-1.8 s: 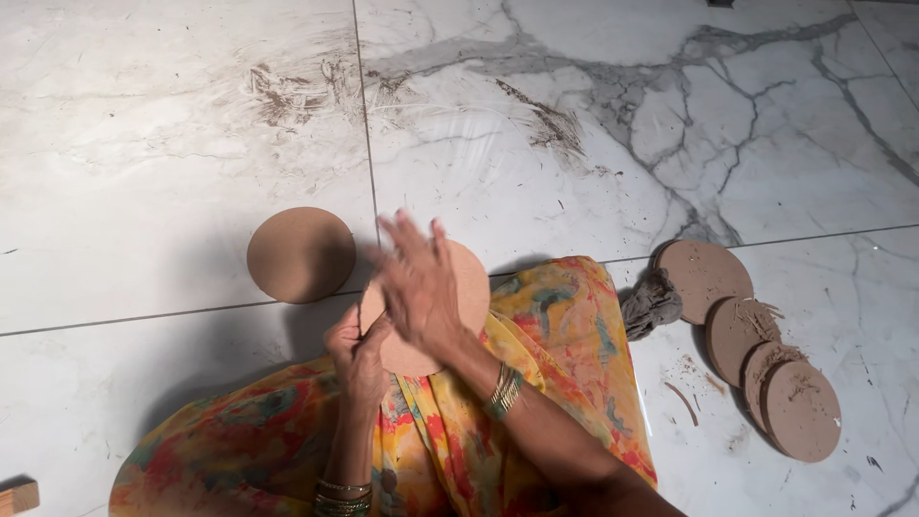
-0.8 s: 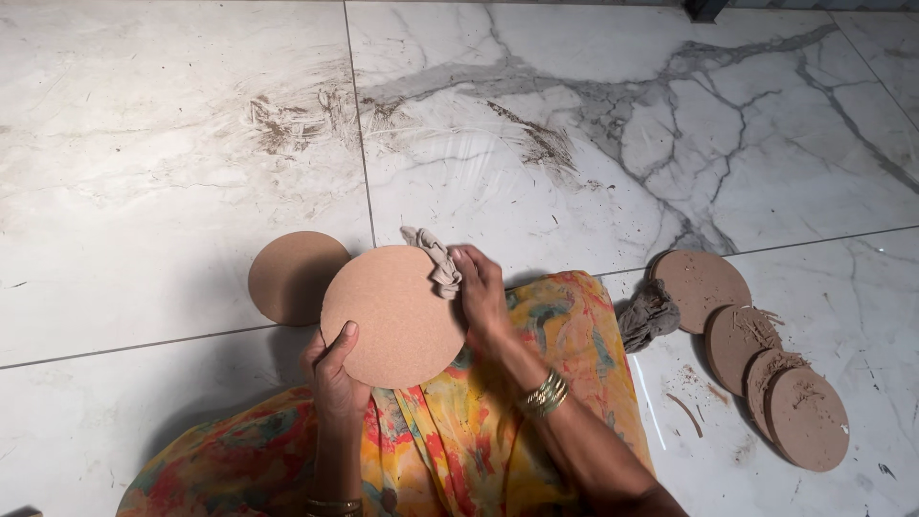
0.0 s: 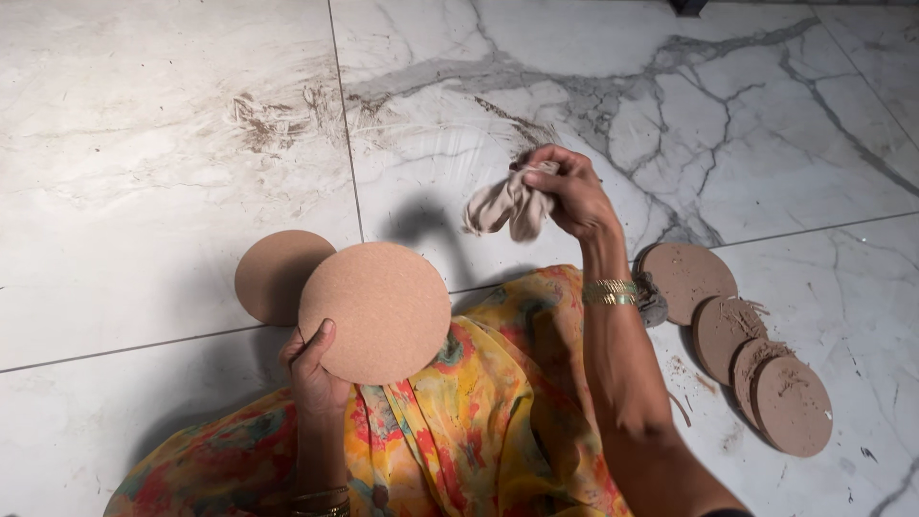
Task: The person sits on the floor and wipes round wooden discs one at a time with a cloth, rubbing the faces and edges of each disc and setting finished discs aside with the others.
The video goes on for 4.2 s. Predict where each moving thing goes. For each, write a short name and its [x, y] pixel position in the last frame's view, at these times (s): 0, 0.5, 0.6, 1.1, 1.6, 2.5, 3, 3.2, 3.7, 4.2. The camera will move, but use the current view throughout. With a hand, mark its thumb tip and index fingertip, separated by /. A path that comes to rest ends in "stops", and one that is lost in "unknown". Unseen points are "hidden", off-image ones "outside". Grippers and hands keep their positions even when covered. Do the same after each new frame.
round wooden disc: [375, 313] [359, 311] [358, 311] [351, 298] [383, 295] [379, 297] [399, 291] [390, 306] [380, 297] [388, 308]
light beige wiping cloth: [510, 204] [510, 192] [502, 176] [479, 319] [445, 237] [441, 303] [460, 330] [444, 328] [404, 324] [408, 279]
left hand: [325, 325]/[328, 303] [313, 326]/[309, 305] [314, 326]/[311, 304] [301, 323]/[304, 300] [324, 323]/[337, 293] [302, 321]/[331, 297] [337, 319]/[351, 288] [323, 320]/[348, 293] [301, 325]/[334, 292] [367, 324]/[366, 304]
right hand: [517, 187]/[516, 179] [528, 177]/[531, 170] [530, 164]/[534, 163] [487, 300]/[490, 293] [445, 245]/[430, 225] [400, 381]/[362, 342] [442, 283]/[430, 258] [449, 267]/[473, 259] [377, 424]/[358, 333] [419, 296]/[388, 286]

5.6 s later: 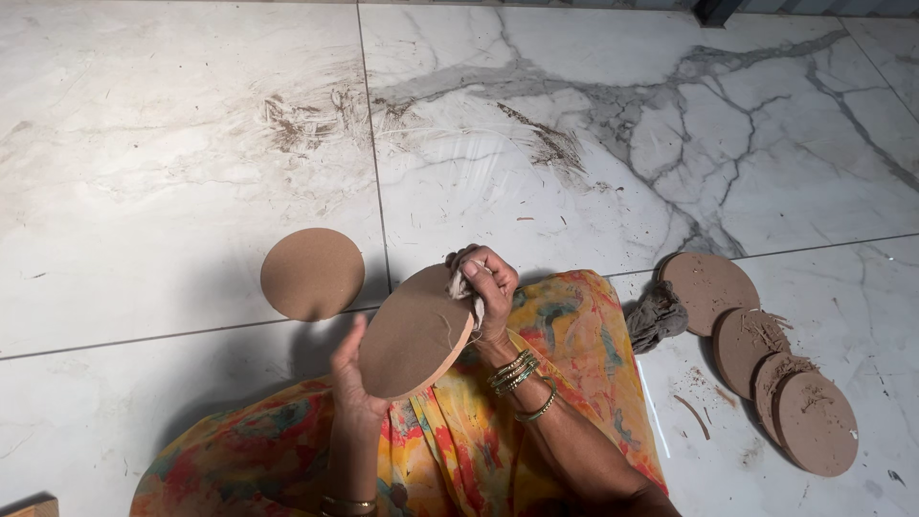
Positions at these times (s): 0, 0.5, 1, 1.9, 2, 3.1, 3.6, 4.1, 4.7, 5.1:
round wooden disc: [418, 332] [399, 301] [398, 323] [408, 309] [407, 313] [417, 316] [384, 313] [378, 339] [404, 403] [335, 354]
light beige wiping cloth: [465, 287] [515, 271] [393, 318] [456, 304] [461, 323] [484, 256] [474, 197] [449, 289] [423, 312] [408, 307]
left hand: [361, 328]/[375, 331] [391, 320]/[384, 307] [402, 336]/[402, 326] [405, 331]/[402, 321] [406, 331]/[403, 325] [373, 334]/[372, 321] [343, 337]/[345, 313] [349, 347]/[356, 297] [366, 370]/[406, 317] [313, 351]/[323, 295]
right hand: [471, 263]/[465, 278] [530, 227]/[530, 223] [397, 255]/[367, 226] [436, 256]/[429, 250] [420, 291]/[411, 278] [490, 224]/[483, 226] [506, 187]/[503, 192] [472, 232]/[458, 228] [462, 225]/[444, 232] [465, 279]/[461, 284]

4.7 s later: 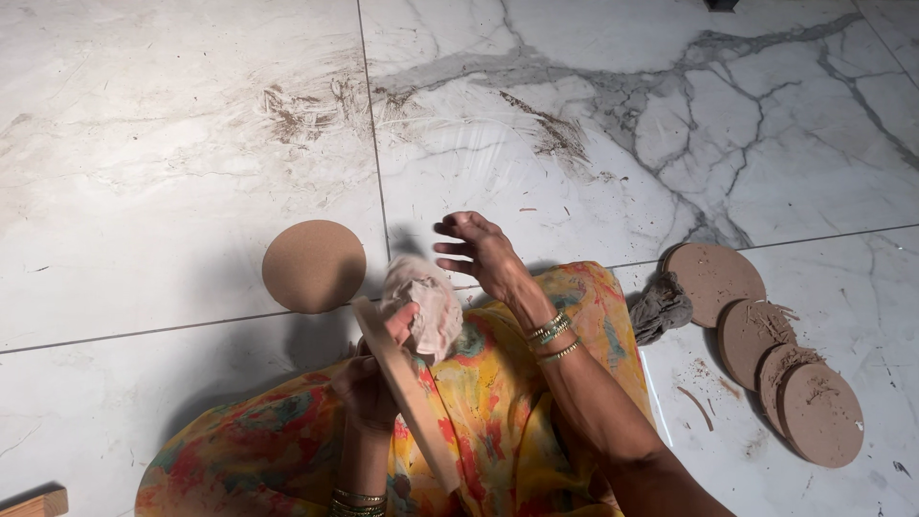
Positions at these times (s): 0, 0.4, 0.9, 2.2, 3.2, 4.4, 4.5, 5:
round wooden disc: [406, 395] [337, 347] [361, 346] [402, 346] [390, 337] [416, 398] [426, 396] [422, 423]
light beige wiping cloth: [425, 304] [410, 300] [447, 288] [440, 269] [429, 306] [430, 303] [425, 296] [426, 309]
left hand: [368, 362]/[408, 310] [315, 344]/[324, 287] [331, 351]/[340, 331] [359, 341]/[377, 304] [357, 333]/[372, 319] [369, 367]/[410, 310] [375, 365]/[407, 316] [374, 381]/[414, 327]
right hand: [464, 216]/[446, 223] [467, 271]/[463, 276] [470, 276]/[456, 270] [473, 240]/[450, 254] [451, 298]/[450, 299] [481, 265]/[472, 254] [471, 288]/[461, 285] [448, 312]/[440, 306]

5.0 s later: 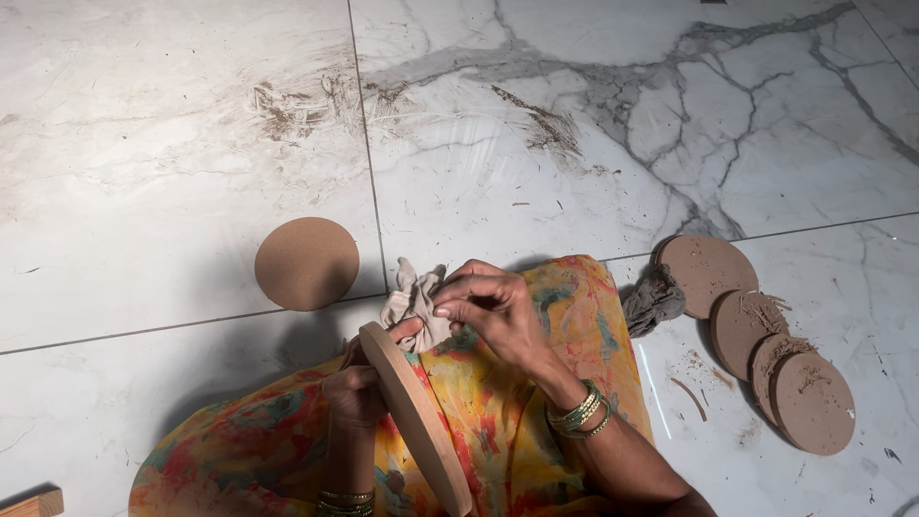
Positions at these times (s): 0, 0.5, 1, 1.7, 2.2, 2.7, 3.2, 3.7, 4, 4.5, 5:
round wooden disc: [416, 418] [398, 406] [393, 406] [423, 373] [423, 301] [411, 295] [422, 307] [408, 327] [419, 312] [413, 308] [431, 308]
light beige wiping cloth: [418, 304] [414, 304] [412, 307] [429, 287] [458, 237] [469, 228] [434, 239] [377, 297] [441, 245] [480, 256] [497, 258]
left hand: [368, 376]/[407, 322] [356, 366]/[396, 317] [352, 361]/[391, 315] [377, 343]/[378, 323] [362, 311]/[381, 298] [347, 320]/[368, 312] [381, 325]/[395, 312] [401, 330]/[397, 319] [401, 321]/[397, 321] [361, 321]/[364, 315] [410, 331]/[405, 323]
right hand: [439, 307]/[431, 300] [487, 266]/[477, 233] [484, 241]/[481, 256] [443, 312]/[433, 271] [478, 247]/[472, 226] [437, 290]/[445, 241] [447, 221]/[442, 235] [371, 284]/[388, 282] [463, 215]/[446, 236] [471, 267]/[460, 260] [475, 264]/[474, 255]

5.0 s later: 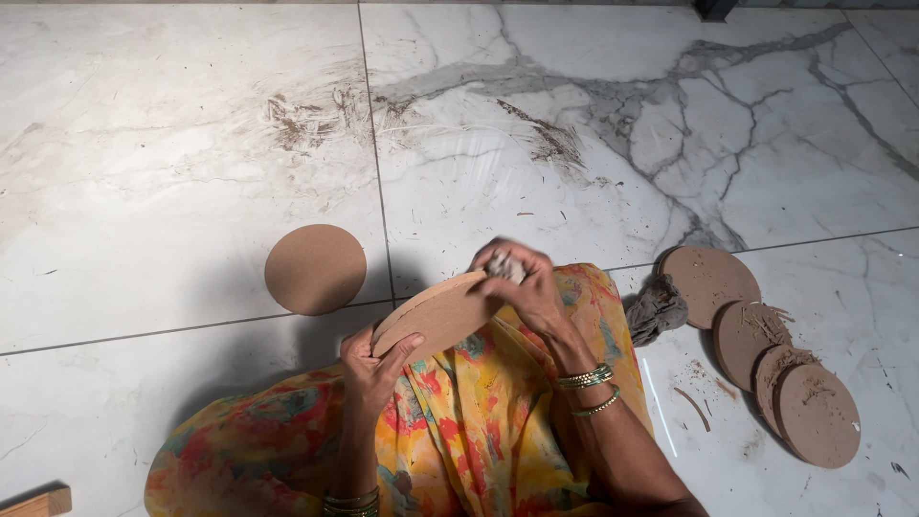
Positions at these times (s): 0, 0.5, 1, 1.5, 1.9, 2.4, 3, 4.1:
round wooden disc: [438, 314] [417, 314] [422, 322] [435, 314] [436, 314] [446, 309] [442, 309] [449, 330]
light beige wiping cloth: [503, 266] [428, 250] [408, 287] [502, 271] [500, 288] [497, 293] [495, 296] [511, 307]
left hand: [416, 337]/[412, 329] [413, 332]/[409, 323] [421, 334]/[417, 324] [418, 329]/[415, 319] [404, 323]/[403, 309] [430, 332]/[425, 326] [425, 323]/[407, 288] [441, 333]/[424, 299]
right hand: [482, 271]/[481, 263] [427, 238]/[425, 252] [419, 277]/[421, 273] [527, 258]/[508, 256] [494, 275]/[481, 266] [491, 281]/[486, 266] [488, 282]/[483, 270] [491, 303]/[490, 291]

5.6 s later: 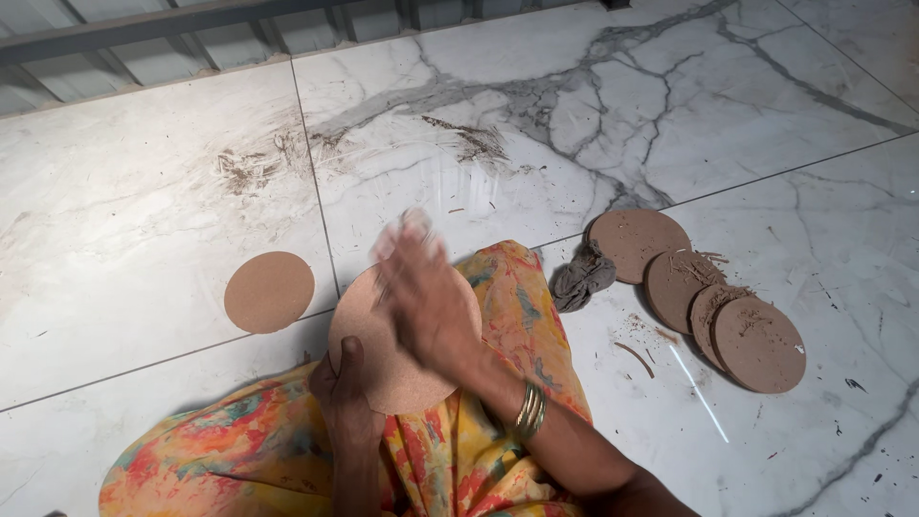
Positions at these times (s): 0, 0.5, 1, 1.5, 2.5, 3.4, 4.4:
round wooden disc: [405, 337] [400, 334] [408, 309] [416, 287] [488, 374] [483, 360] [483, 360]
light beige wiping cloth: [405, 237] [473, 290] [452, 281] [412, 263] [479, 261] [450, 302] [439, 302]
left hand: [348, 346]/[361, 356] [341, 343]/[350, 334] unknown
right hand: [389, 298]/[388, 245] [458, 292]/[445, 291] [464, 296]/[462, 274] [399, 286]/[399, 247] [485, 238]/[492, 242] [467, 271]/[463, 254] [460, 285]/[465, 284]

